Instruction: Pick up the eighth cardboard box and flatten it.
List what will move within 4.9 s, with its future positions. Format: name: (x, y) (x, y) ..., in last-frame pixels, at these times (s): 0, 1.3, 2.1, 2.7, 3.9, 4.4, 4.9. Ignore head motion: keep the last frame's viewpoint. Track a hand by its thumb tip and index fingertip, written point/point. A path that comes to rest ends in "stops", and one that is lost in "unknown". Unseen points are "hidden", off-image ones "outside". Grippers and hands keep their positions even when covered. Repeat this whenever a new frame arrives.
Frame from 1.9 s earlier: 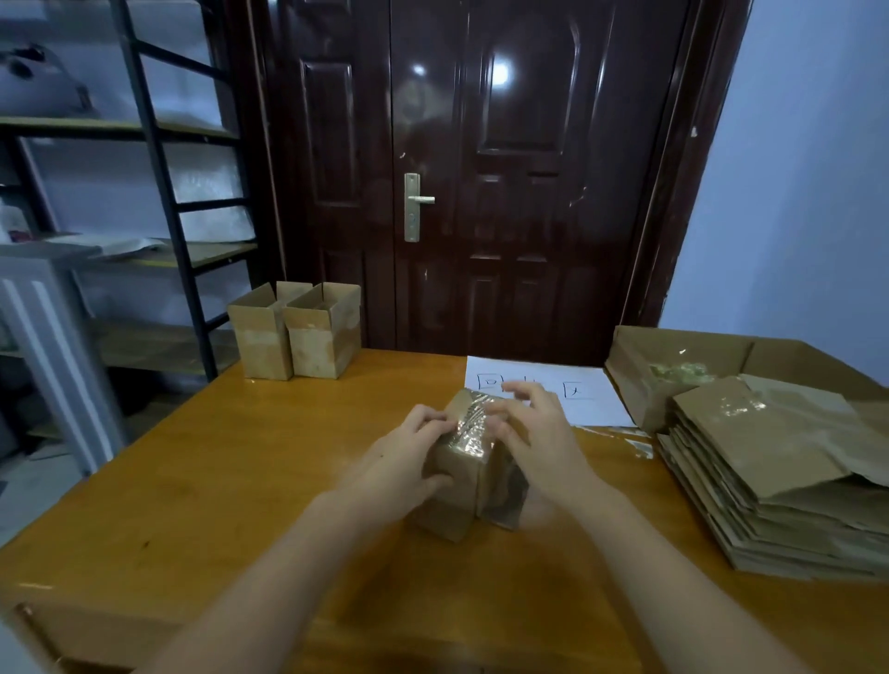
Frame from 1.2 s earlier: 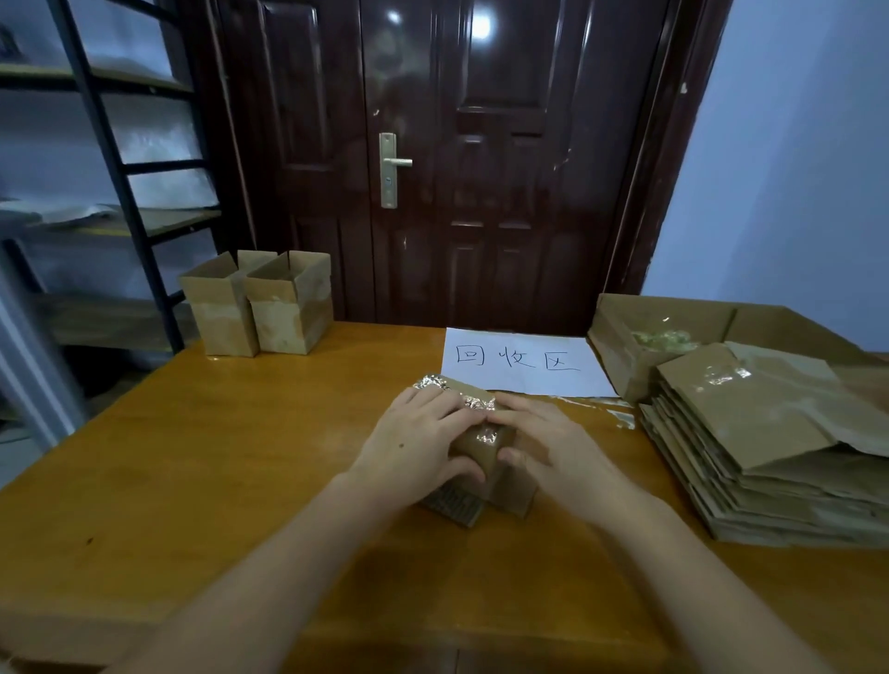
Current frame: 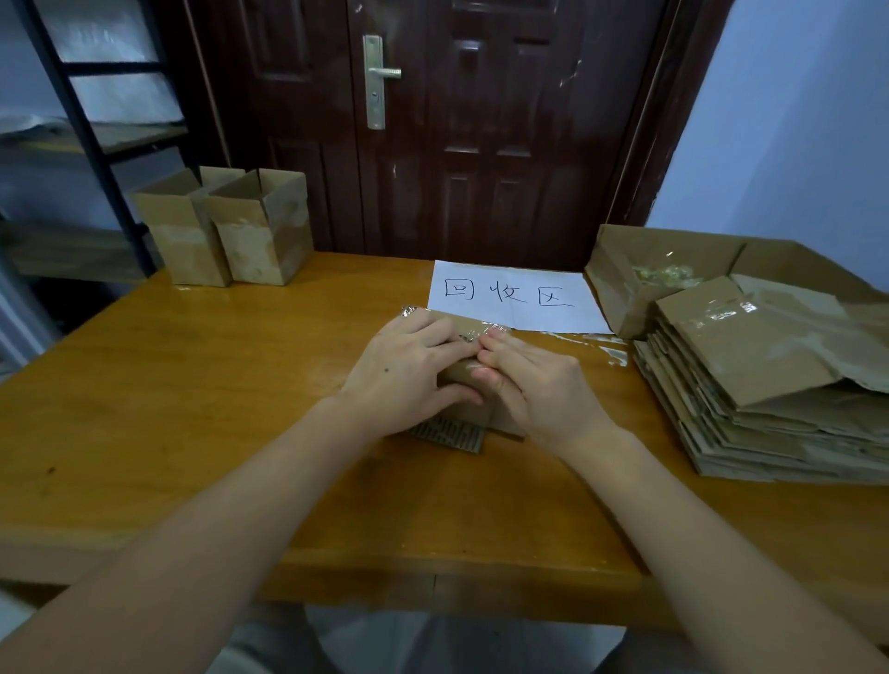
small brown cardboard box: (465, 382) (453, 359) (431, 363) (433, 365) (440, 359) stops
strip of clear packing tape: (458, 331) (438, 317) (427, 313) (428, 314) (435, 317) stops
left hand: (482, 392)/(473, 345) (465, 393)/(447, 326) (455, 394)/(439, 326) (461, 398)/(440, 327) (459, 402)/(432, 314) (453, 402)/(432, 318) (451, 403)/(430, 318)
right hand: (481, 367)/(482, 347) (468, 383)/(463, 317) (438, 354)/(445, 335) (439, 350)/(450, 334) (445, 382)/(445, 329) (464, 349)/(448, 332) (456, 348)/(452, 338)

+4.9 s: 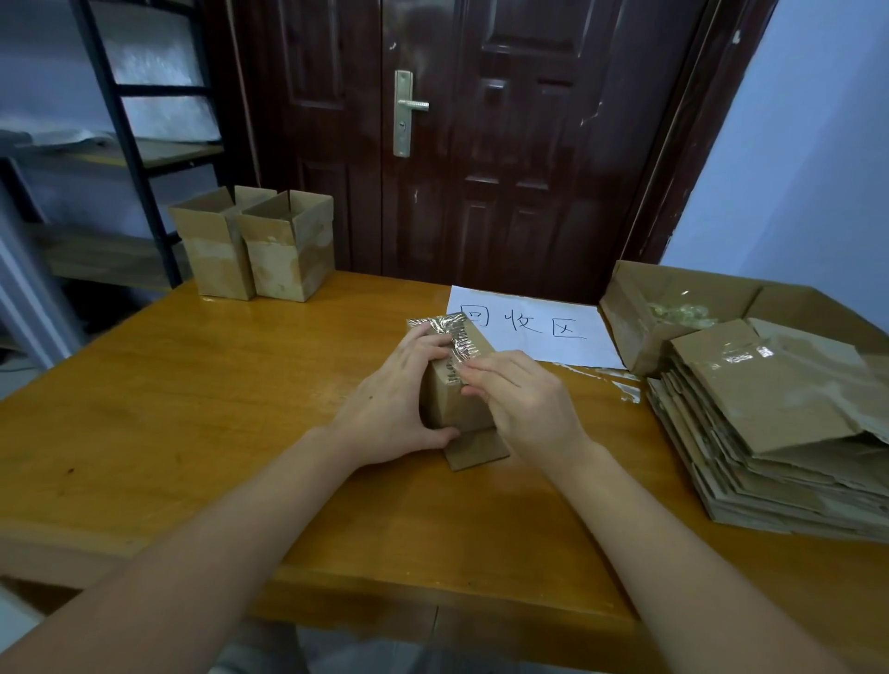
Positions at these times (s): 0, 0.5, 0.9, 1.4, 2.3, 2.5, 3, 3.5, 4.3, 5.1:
small brown cardboard box: (456, 388) (455, 389) (454, 389) (457, 388) (455, 388) (457, 387) (458, 383) (476, 376) (472, 389) (474, 387)
strip of clear packing tape: (456, 343) (453, 342) (453, 338) (458, 345) (455, 342) (459, 344) (461, 339) (479, 336) (447, 369) (448, 364)
left hand: (462, 430)/(447, 344) (459, 431)/(447, 345) (459, 430)/(446, 346) (458, 431)/(448, 344) (457, 430)/(448, 346) (456, 428)/(449, 346) (445, 422)/(445, 336) (503, 414)/(449, 345) (468, 411)/(448, 331) (465, 409)/(448, 321)
right hand: (471, 376)/(467, 366) (463, 365)/(463, 367) (471, 359)/(464, 369) (489, 361)/(470, 366) (475, 392)/(461, 394) (492, 376)/(481, 384) (481, 374)/(473, 368) (476, 364)/(469, 362) (450, 372)/(456, 368) (453, 371)/(454, 364)

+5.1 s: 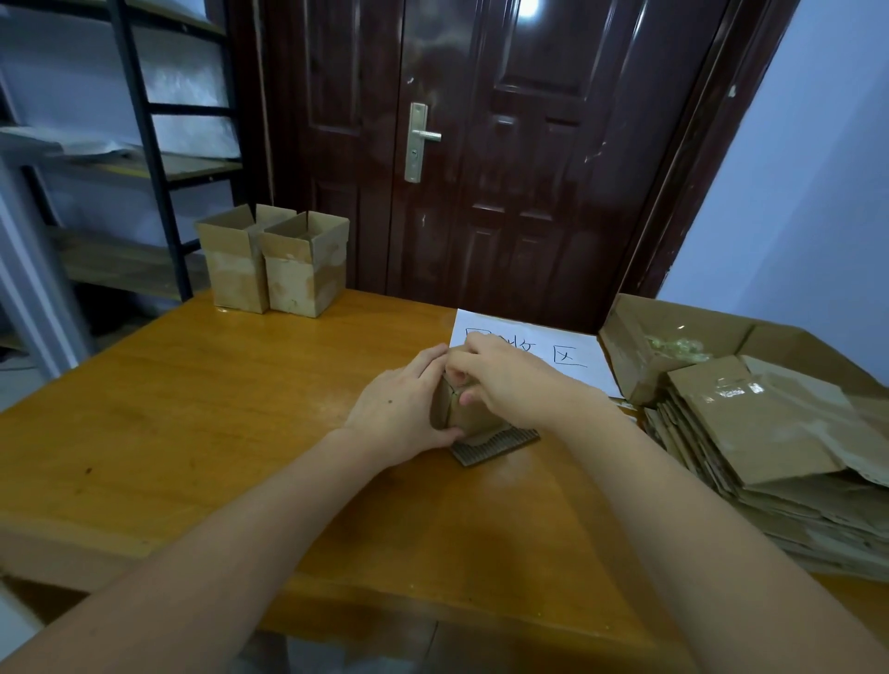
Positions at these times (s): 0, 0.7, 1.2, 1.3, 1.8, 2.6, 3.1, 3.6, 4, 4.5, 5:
strip of clear packing tape: (456, 385) (457, 377) (470, 373) (471, 374) (476, 369) (471, 360) (503, 353) (522, 357) (500, 362) (512, 359) (518, 357)
left hand: (470, 429)/(457, 344) (463, 429)/(468, 349) (458, 426)/(469, 345) (459, 425)/(467, 346) (460, 427)/(467, 346) (458, 426)/(472, 358) (458, 426)/(474, 358) (460, 427)/(478, 360) stops
right hand: (460, 392)/(462, 385) (466, 392)/(475, 396) (479, 385)/(490, 385) (472, 382)/(479, 375) (486, 371)/(477, 377) (464, 359)/(460, 351) (518, 360)/(500, 365) (536, 355)/(541, 341) (499, 356)/(505, 368) (517, 361)/(524, 366) (519, 355)/(514, 358)

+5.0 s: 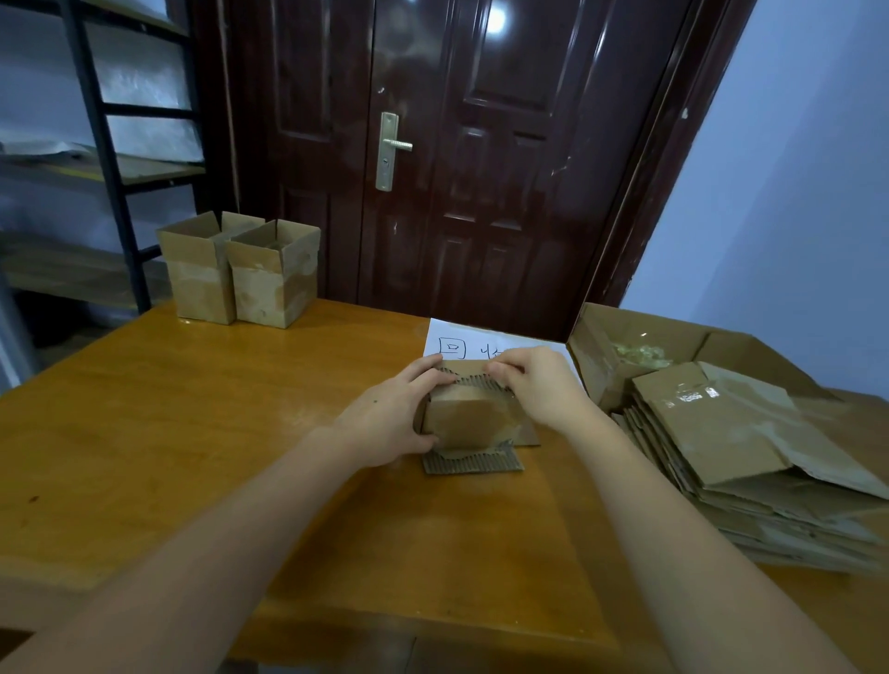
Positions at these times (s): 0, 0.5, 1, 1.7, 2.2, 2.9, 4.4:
small brown cardboard box: (471, 413) (469, 416) (472, 411) (471, 411) (472, 410) (469, 403) (448, 408)
left hand: (443, 439)/(457, 373) (444, 443)/(452, 374) (443, 438)/(453, 372) (444, 439)/(450, 369) (445, 439)/(451, 370) (439, 429)/(450, 364) (413, 430)/(435, 369)
right hand: (493, 364)/(487, 368) (496, 369)/(510, 383) (516, 370)/(513, 373) (516, 382)/(522, 379) (515, 380)/(517, 392) (520, 372)/(517, 375) (507, 389)/(498, 362)

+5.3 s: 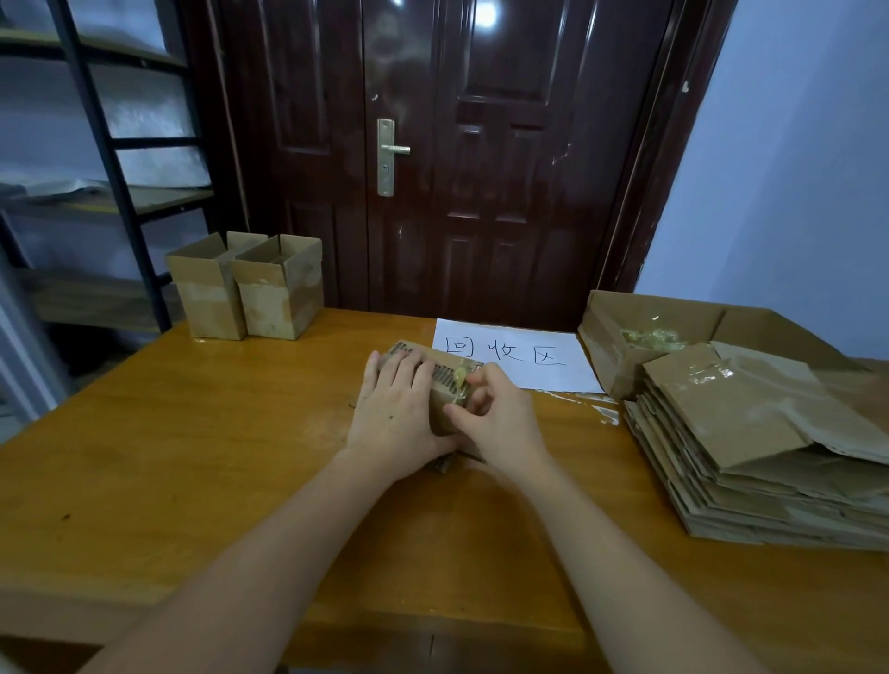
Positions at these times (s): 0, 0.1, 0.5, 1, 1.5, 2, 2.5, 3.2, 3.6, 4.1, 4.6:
small brown cardboard box: (438, 402) (437, 401) (436, 399) (427, 399) (437, 399) (438, 401) (440, 400) (441, 401) (443, 404) (436, 412) (420, 412)
strip of clear packing tape: (463, 377) (463, 378) (466, 376) (462, 375) (469, 374) (473, 377) (501, 364) (473, 376) (497, 365) (473, 390) (447, 408)
left hand: (472, 427)/(431, 359) (472, 428)/(431, 360) (472, 422)/(430, 357) (467, 422)/(432, 360) (469, 430)/(434, 360) (468, 432)/(434, 360) (465, 434)/(436, 360) (467, 435)/(439, 362) (461, 441)/(442, 365) (434, 441)/(439, 363) (448, 433)/(451, 364)
right hand: (444, 406)/(465, 386) (449, 412)/(465, 389) (457, 404)/(463, 373) (453, 404)/(462, 376) (487, 380)/(479, 374) (459, 387)/(475, 391) (493, 367)/(505, 345) (464, 371)/(471, 380) (501, 367)/(490, 351) (486, 394)/(469, 377) (441, 397)/(451, 393)

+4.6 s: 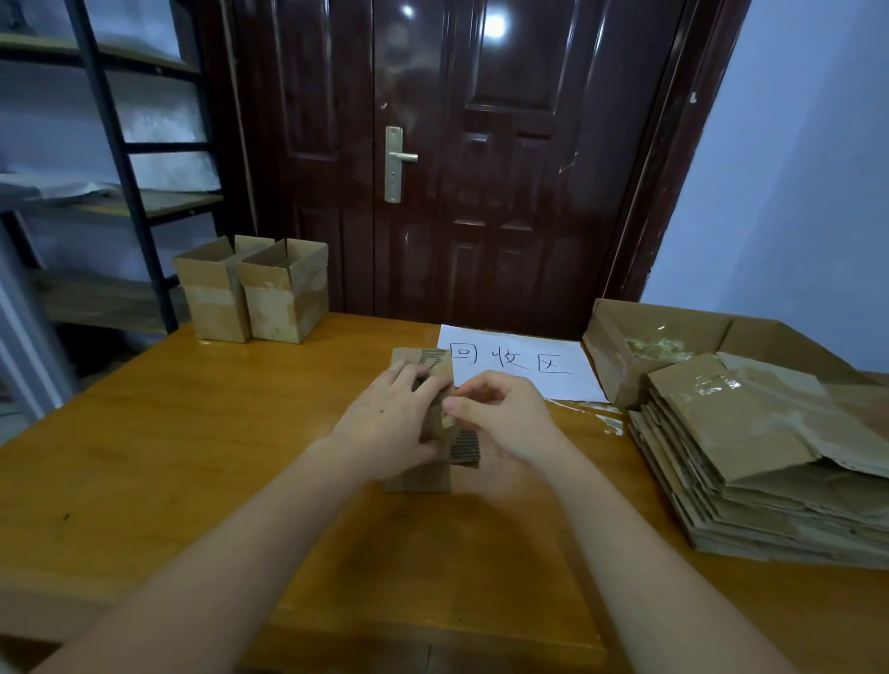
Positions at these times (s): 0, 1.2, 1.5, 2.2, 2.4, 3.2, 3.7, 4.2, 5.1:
small brown cardboard box: (421, 417) (425, 417) (427, 417) (427, 416) (428, 416) (429, 415) (429, 416) (450, 435) (440, 434)
strip of clear packing tape: (449, 414) (568, 350) (643, 328) (642, 345) (641, 342) (640, 343) hidden hidden hidden
left hand: (449, 439)/(453, 369) (449, 440)/(455, 363) (453, 440)/(457, 363) (451, 439)/(456, 364) (450, 438)/(455, 363) (451, 436)/(456, 363) (450, 437)/(455, 363) (465, 459)/(464, 383) (424, 421)/(436, 381)
right hand: (443, 403)/(453, 398) (564, 348)/(557, 343) (669, 324)/(660, 310) (668, 350)/(664, 346) (659, 332)/(654, 334) (665, 333)/(654, 340) (609, 328)/(604, 324) (450, 463)/(451, 362) (464, 449)/(432, 389)

